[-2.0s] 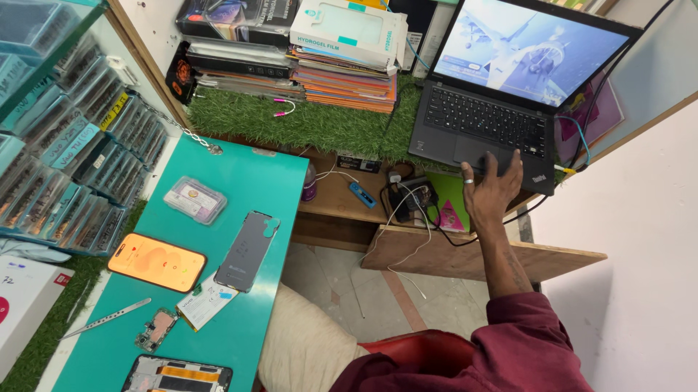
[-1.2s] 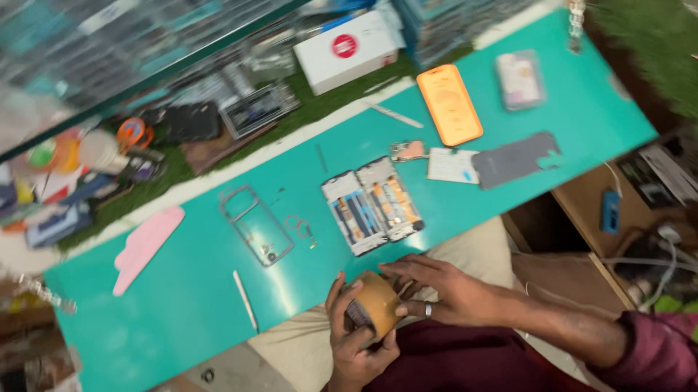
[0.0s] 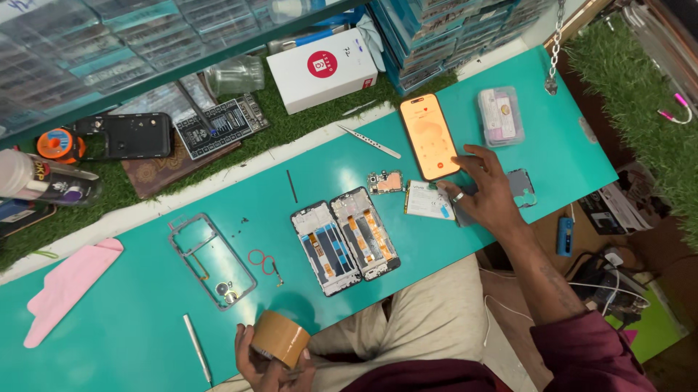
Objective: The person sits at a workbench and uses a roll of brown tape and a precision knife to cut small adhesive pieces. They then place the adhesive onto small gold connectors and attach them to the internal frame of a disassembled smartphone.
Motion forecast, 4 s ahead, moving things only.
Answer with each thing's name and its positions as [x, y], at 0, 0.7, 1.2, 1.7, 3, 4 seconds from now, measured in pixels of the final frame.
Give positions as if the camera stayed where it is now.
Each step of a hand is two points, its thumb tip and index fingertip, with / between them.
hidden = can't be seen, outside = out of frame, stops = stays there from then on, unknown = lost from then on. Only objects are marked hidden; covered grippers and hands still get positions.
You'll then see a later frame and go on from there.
roll of brown tape: [280, 339] [262, 331] [268, 326] [269, 337] [288, 331] [347, 327]
smartphone with orange screen: [429, 136] [431, 127] [472, 210] [514, 254] [426, 232] [418, 236]
left hand: [305, 340]/[295, 341] [289, 333]/[275, 338] [287, 319]/[277, 333] [285, 338]/[252, 329] [315, 342]/[297, 322] [377, 353]/[356, 363]
right hand: [434, 184]/[449, 153] [413, 162]/[434, 120] [518, 235]/[465, 189] [507, 239]/[476, 212] [445, 285]/[454, 227] [385, 334]/[379, 316]

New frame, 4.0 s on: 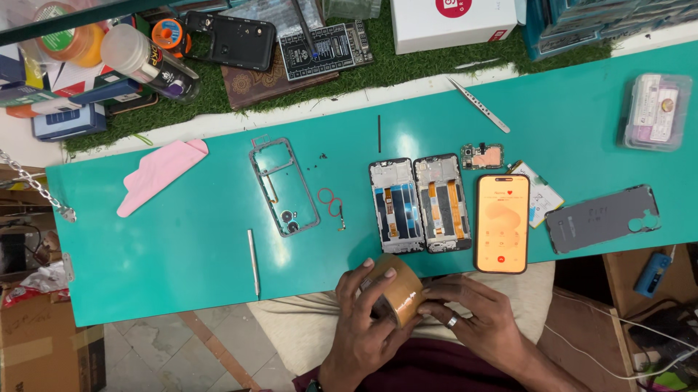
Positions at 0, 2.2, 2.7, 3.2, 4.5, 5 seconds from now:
right hand: [430, 310]/[431, 292] outside outside outside [424, 313]/[424, 298] [420, 315]/[420, 299]

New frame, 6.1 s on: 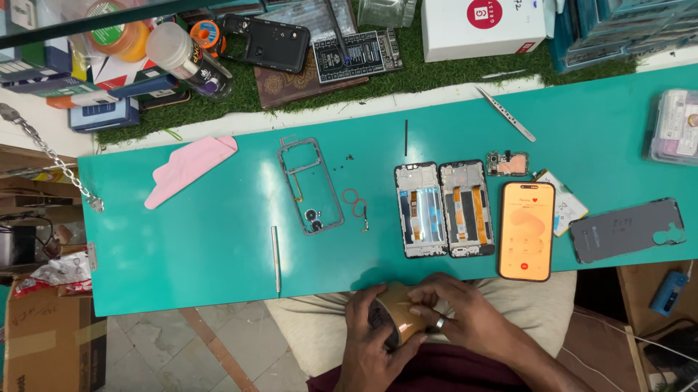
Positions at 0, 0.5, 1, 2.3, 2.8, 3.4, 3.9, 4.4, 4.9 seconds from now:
roll of brown tape: [396, 315] [403, 321] [399, 321] [400, 317] [401, 315] [402, 316] [402, 315] [395, 302] [390, 296]
left hand: [423, 341]/[402, 319] [418, 336]/[404, 314] [392, 302]/[390, 328] [403, 320]/[390, 339] [403, 323]/[390, 336] [388, 306]/[387, 307] [380, 279]/[382, 270] [374, 256]/[371, 249] [360, 254]/[351, 242]
right hand: [419, 316]/[413, 296] [426, 318]/[412, 306] [398, 276]/[392, 265] [390, 276]/[393, 249] [391, 261]/[396, 242] [396, 276]/[395, 260] [405, 275]/[399, 267] [394, 250]/[393, 242] [389, 245]/[387, 237]

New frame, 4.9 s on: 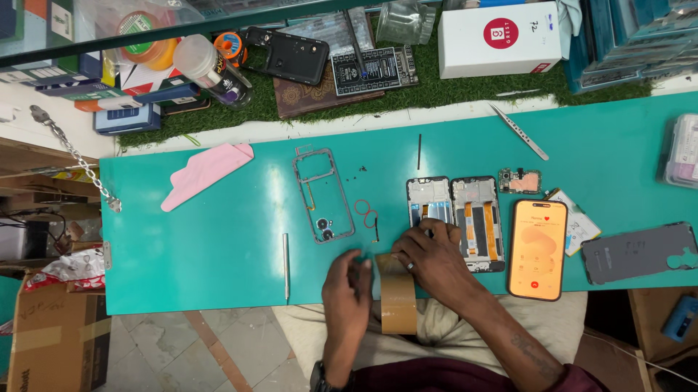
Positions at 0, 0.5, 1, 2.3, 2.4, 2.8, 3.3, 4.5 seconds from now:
roll of brown tape: [398, 308] [398, 308] [397, 309] [402, 328] stops
silver precision knife: [286, 267] [286, 267] [286, 267] [286, 267] [286, 267] [286, 267] [286, 267] [457, 252]
left hand: [368, 264]/[360, 252] [412, 324]/[379, 284] [412, 322]/[396, 304] [413, 335]/[406, 325] [412, 335]/[407, 328] [378, 309]/[368, 296] [354, 298]/[382, 264] [371, 295]/[378, 268]
right hand: [398, 257]/[396, 249] [396, 254]/[396, 227] [374, 249]/[387, 200] [385, 260]/[403, 203] [388, 252]/[408, 197] [375, 263]/[393, 200] [597, 206]/[617, 185] [458, 241]/[437, 242]

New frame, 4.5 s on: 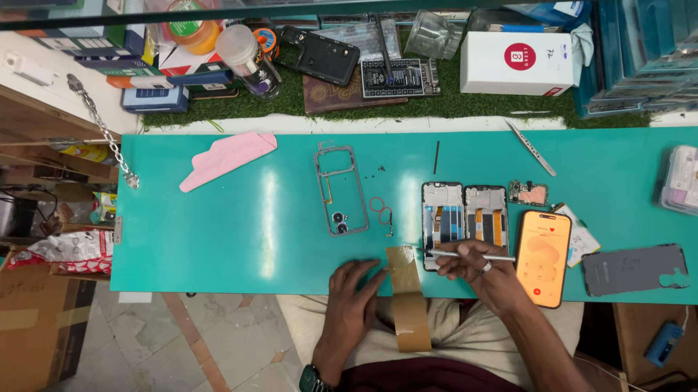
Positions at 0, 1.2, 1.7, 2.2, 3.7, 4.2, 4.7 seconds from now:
roll of brown tape: [411, 323] [411, 323] [411, 323] [411, 323] [263, 226] stops
silver precision knife: [467, 255] [432, 255] [439, 254] [456, 250] [429, 291] [418, 291] [416, 292]
left hand: [376, 294]/[385, 267] [395, 308]/[397, 277] [394, 308]/[396, 277] [394, 307]/[396, 276] [259, 237]/[224, 220] [263, 235]/[235, 221] [266, 232]/[233, 221]
right hand: [464, 247]/[443, 247] [412, 263]/[402, 254] [423, 262]/[412, 252] [440, 256]/[429, 246] [416, 283]/[415, 263] [411, 281]/[408, 262] [415, 289]/[409, 263]

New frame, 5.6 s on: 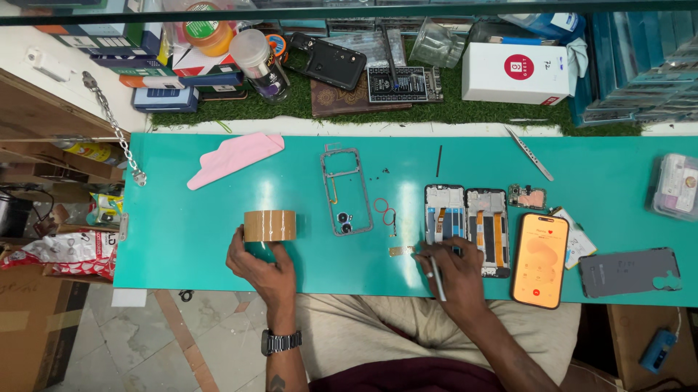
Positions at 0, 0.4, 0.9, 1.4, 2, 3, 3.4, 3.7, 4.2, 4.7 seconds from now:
silver precision knife: [436, 274] [425, 263] [434, 261] [428, 260] [457, 256] [441, 247] [434, 243] [430, 246] [428, 247] [433, 247]
small brown tape piece: [411, 250] [410, 250] [408, 250] [410, 250] [432, 234] [407, 230] stops
left hand: [271, 241]/[240, 228] [273, 241]/[240, 228] [273, 239]/[242, 229] [269, 256]/[233, 252] [396, 282]/[395, 253] [389, 275]/[383, 259] [389, 274]/[384, 260] [389, 275]/[384, 259] [390, 275]/[386, 253] [394, 275]/[388, 249]
right hand: [420, 260]/[425, 250] [422, 258]/[419, 244] [418, 251]/[423, 241] [420, 259]/[417, 249] [444, 245]/[441, 237] [416, 253]/[406, 241] [410, 255]/[403, 245] stops

